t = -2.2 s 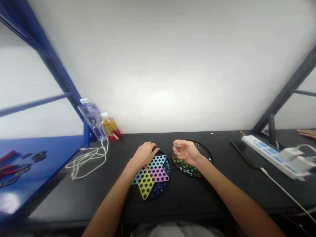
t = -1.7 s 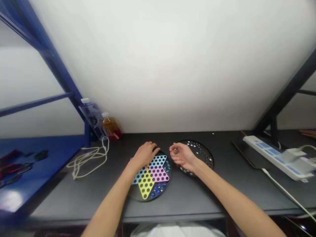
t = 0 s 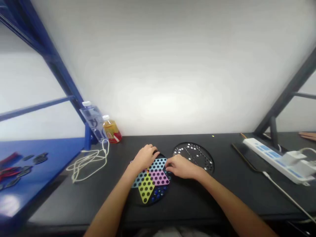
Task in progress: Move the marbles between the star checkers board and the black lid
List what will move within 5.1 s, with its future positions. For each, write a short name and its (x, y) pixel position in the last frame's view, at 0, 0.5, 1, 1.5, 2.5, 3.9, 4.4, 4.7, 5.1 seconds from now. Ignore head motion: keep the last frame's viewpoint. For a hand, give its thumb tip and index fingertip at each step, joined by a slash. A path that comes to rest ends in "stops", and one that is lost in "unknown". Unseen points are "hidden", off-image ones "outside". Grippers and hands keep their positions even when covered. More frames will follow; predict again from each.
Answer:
handful of light blue marbles: (168, 167) (171, 163) (174, 159) (177, 155) hidden (169, 170) (175, 154) (197, 142) (188, 149)
right hand: (167, 170)/(167, 171) (167, 153)/(175, 162) (166, 172)/(165, 173) (174, 145)/(176, 157) (171, 173)/(168, 170) (168, 175)/(169, 174) (174, 154)/(175, 155) (195, 135)/(194, 141) (187, 147)/(190, 151)

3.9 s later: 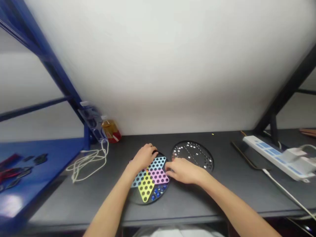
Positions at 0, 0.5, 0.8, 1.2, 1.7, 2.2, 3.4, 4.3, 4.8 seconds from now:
star Chinese checkers board: (149, 177) (149, 177) (149, 177) (149, 177) (149, 177) (149, 177) (150, 171) stops
handful of light blue marbles: (168, 169) (174, 153) (196, 140) (188, 147) hidden hidden hidden hidden hidden
handful of dark blue marbles: (158, 192) (158, 192) (158, 192) (158, 192) (158, 192) (158, 192) (158, 192) (169, 164) (169, 162)
left hand: (158, 152)/(158, 151) (158, 151)/(159, 152) (158, 151)/(158, 151) (158, 151)/(158, 152) (158, 151)/(158, 151) (158, 151)/(158, 151) (143, 149)/(147, 146) (150, 149)/(154, 149) (150, 149)/(154, 149)
right hand: (167, 174)/(168, 173) (173, 152)/(174, 153) (194, 133)/(193, 139) (186, 146)/(189, 149) (181, 148)/(186, 152) (183, 143)/(185, 150) (171, 157)/(173, 159) (170, 167)/(168, 164) (169, 162)/(169, 162)

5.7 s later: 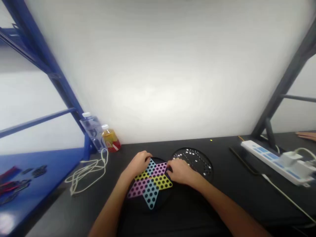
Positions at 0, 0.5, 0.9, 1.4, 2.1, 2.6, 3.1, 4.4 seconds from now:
handful of dark blue marbles: (168, 169) (179, 158) (170, 169) (170, 169) (171, 170) (174, 161) (171, 171) (171, 173)
right hand: (169, 170)/(169, 169) (175, 151)/(176, 157) (170, 170)/(170, 170) (169, 157)/(174, 164) (170, 173)/(168, 175) (171, 154)/(180, 162) (173, 173)/(168, 173) (170, 179)/(172, 179)

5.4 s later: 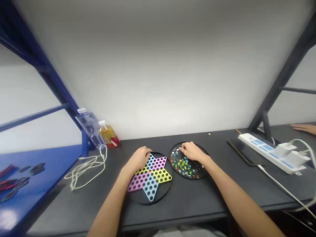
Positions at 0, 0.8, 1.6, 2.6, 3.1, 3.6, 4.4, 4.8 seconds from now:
star Chinese checkers board: (151, 174) (151, 174) (151, 174) (148, 146) (161, 136) (166, 140) (143, 156) (146, 159)
handful of dark blue marbles: (182, 152) (182, 159) stops
left hand: (150, 153)/(154, 152) (148, 153)/(153, 152) (147, 152)/(148, 156) (136, 137)/(136, 138) (162, 154)/(164, 146) (164, 155)/(164, 147) (136, 150)/(132, 148) (140, 153)/(136, 150)
right hand: (180, 148)/(184, 152) (180, 145)/(182, 151) (181, 146)/(183, 150) (153, 155)/(152, 142) (173, 137)/(166, 137) (169, 141)/(167, 139) (192, 141)/(190, 147) (191, 149)/(189, 147)

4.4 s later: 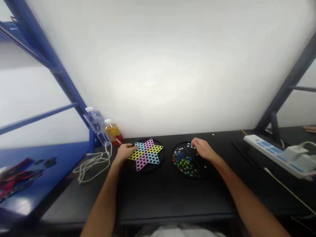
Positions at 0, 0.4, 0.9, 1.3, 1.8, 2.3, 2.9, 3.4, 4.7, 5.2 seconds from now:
star Chinese checkers board: (146, 154) (149, 157) (151, 161) stops
handful of dark blue marbles: (185, 159) (185, 159) (185, 159) (185, 159) (185, 159) (185, 159) (185, 159) (185, 159) (185, 159) (192, 147)
left hand: (139, 148)/(135, 146) (143, 151)/(140, 148) (144, 153)/(142, 149) (144, 149)/(143, 151) (143, 149)/(143, 151) (137, 144)/(137, 141) stops
right hand: (195, 140)/(192, 147) (194, 148)/(192, 146) (197, 145)/(192, 143) (194, 150)/(189, 147) (204, 138)/(203, 137) (203, 142)/(203, 135) (203, 141)/(204, 136) (203, 141)/(204, 136) (195, 159)/(190, 155) (192, 149)/(190, 145)

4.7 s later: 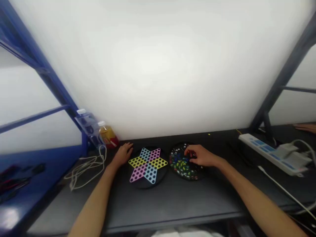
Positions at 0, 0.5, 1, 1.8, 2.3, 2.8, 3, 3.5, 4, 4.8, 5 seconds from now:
handful of dark blue marbles: (180, 159) (188, 149) (181, 152) (179, 151) (181, 147) (178, 154) (178, 155) (184, 142) (175, 155) (174, 155) (180, 142)
right hand: (191, 161)/(186, 157) (189, 150)/(186, 147) (182, 155)/(179, 153) (177, 153)/(179, 153) (180, 145)/(181, 148) (177, 156)/(178, 156) (178, 157)/(177, 157) (184, 138)/(182, 145) (173, 154)/(175, 157) (173, 156)/(176, 157) (182, 142)/(180, 145)

